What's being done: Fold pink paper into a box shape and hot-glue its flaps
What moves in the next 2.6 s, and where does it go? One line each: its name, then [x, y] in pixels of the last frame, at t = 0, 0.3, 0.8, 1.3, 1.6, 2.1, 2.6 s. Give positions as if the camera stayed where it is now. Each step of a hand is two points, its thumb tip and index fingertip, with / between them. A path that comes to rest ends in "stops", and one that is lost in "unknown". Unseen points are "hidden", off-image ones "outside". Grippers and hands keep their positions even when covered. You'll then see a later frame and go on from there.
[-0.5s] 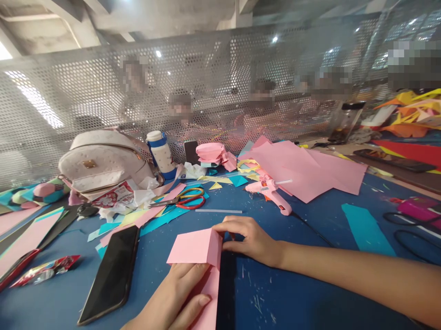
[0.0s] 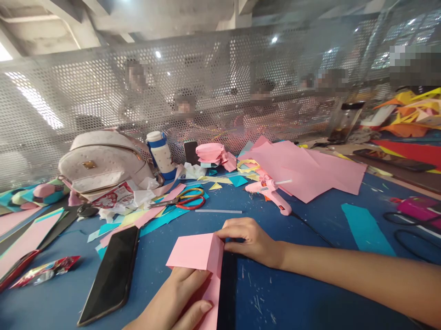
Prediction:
left hand: [211, 308]/[224, 268] [210, 304]/[222, 262] [206, 303]/[221, 263] [199, 302]/[211, 289] [199, 300]/[214, 287] [200, 301]/[210, 290] [201, 299]/[208, 290]
right hand: [224, 249]/[210, 241] [223, 251]/[215, 242] [222, 251]/[216, 242] [220, 249]/[216, 250] [218, 251]/[218, 253] [223, 253]/[220, 252] [224, 238]/[233, 244]

